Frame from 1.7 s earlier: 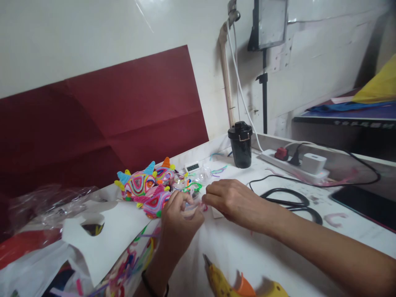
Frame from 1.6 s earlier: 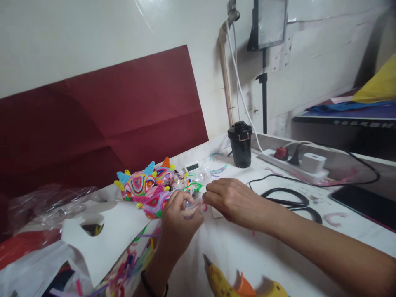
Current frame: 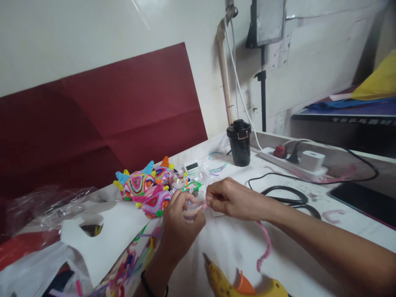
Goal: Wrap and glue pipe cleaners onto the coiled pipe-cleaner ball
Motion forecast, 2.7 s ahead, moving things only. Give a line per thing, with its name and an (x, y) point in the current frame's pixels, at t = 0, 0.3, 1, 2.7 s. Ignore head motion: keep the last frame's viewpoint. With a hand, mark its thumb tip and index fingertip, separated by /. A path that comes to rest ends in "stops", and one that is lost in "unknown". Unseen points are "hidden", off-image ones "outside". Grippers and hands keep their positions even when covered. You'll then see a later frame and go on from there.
multicolored coiled pipe-cleaner ball: (193, 210) (194, 208) (191, 207) (182, 211)
long pink pipe cleaner: (261, 225) (261, 226) (255, 217) (215, 184)
yellow hot glue gun: (243, 288) (243, 288) (243, 288) (228, 266)
left hand: (196, 208)/(195, 207) (196, 208)/(195, 208) (191, 206)/(186, 204) (176, 199)/(171, 201)
right hand: (214, 203)/(217, 209) (213, 204)/(215, 210) (213, 203)/(210, 205) (234, 274)/(224, 253)

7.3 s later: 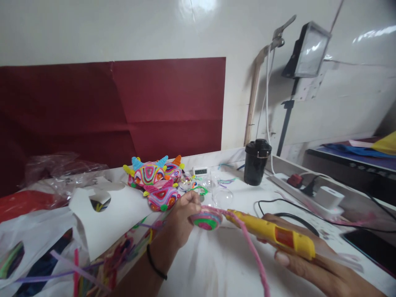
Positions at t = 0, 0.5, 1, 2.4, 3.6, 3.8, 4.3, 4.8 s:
multicolored coiled pipe-cleaner ball: (206, 219) (201, 215) (196, 211) (214, 223) (212, 222) (212, 223) (206, 214) (212, 203)
long pink pipe cleaner: (246, 235) (244, 224) (241, 214) (259, 237) (261, 237) (264, 239) (262, 228) (257, 212)
yellow hot glue gun: (272, 233) (244, 276) (235, 291) stops
right hand: (278, 258)/(263, 224) outside/(250, 279) unknown

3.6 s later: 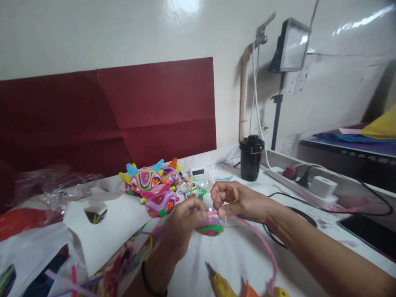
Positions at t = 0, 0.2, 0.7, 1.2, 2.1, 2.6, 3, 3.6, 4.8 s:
multicolored coiled pipe-cleaner ball: (210, 224) (209, 225) (203, 217) (209, 204) (219, 204) (230, 221) (237, 225) (236, 225) (231, 230)
long pink pipe cleaner: (258, 235) (261, 237) (259, 226) (254, 210) (270, 208) (305, 232) (316, 239) (316, 239) (304, 236)
left hand: (208, 214)/(202, 215) (206, 215)/(201, 217) (196, 204)/(191, 203) (205, 191)/(201, 187) (208, 190)/(203, 188) (225, 206)/(218, 206) (229, 210)/(226, 212) (229, 210)/(227, 209) (226, 217)/(223, 216)
right hand: (219, 220)/(216, 201) (219, 220)/(214, 203) (210, 205)/(201, 191) (213, 190)/(207, 180) (224, 187)/(218, 171) (240, 202)/(228, 176) (247, 206)/(234, 178) (246, 205)/(234, 177) (241, 213)/(232, 191)

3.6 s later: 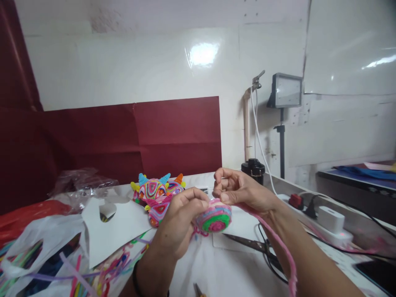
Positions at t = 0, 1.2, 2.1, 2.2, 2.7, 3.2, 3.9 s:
multicolored coiled pipe-cleaner ball: (214, 217) (209, 221) (208, 218) (207, 217) (206, 217) (206, 218) (209, 221)
long pink pipe cleaner: (270, 230) (261, 228) (262, 228) (263, 227) (266, 234) (266, 232) (270, 242)
left hand: (210, 205)/(208, 204) (207, 209)/(204, 209) (204, 208)/(203, 209) (204, 208)/(202, 210) (206, 208)/(203, 210) (207, 211)/(204, 212) (208, 213)/(208, 212)
right hand: (222, 201)/(219, 183) (218, 207)/(215, 193) (218, 204)/(216, 195) (218, 204)/(216, 195) (214, 208)/(212, 195) (209, 211)/(211, 197) (216, 214)/(212, 197)

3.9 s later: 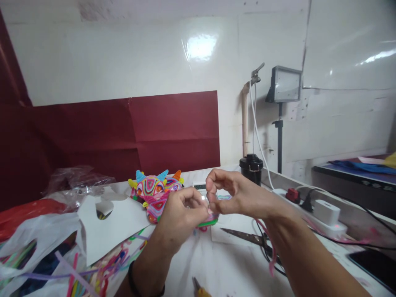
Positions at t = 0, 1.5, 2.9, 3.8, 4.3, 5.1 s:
long pink pipe cleaner: (269, 237) (257, 228) (254, 227) (251, 222) stops
left hand: (206, 209)/(206, 208) (206, 211)/(205, 210) (204, 210)/(203, 210) (204, 201)/(204, 206) (206, 204)/(203, 206) (203, 196)/(196, 202)
right hand: (214, 210)/(210, 193) (213, 213)/(211, 186) (213, 211)/(210, 184) (215, 206)/(210, 184) (211, 204)/(209, 185) (210, 201)/(211, 183)

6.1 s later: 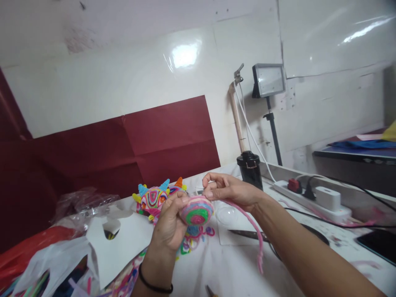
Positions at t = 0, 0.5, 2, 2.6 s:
multicolored coiled pipe-cleaner ball: (196, 212) (195, 209) (207, 218) (208, 231)
left hand: (190, 199)/(183, 203) (186, 196)/(181, 199) (193, 195)/(196, 193) (206, 210)/(200, 196)
right hand: (207, 198)/(206, 187) (205, 196)/(205, 185) (209, 200)/(207, 186) (209, 210)/(201, 195)

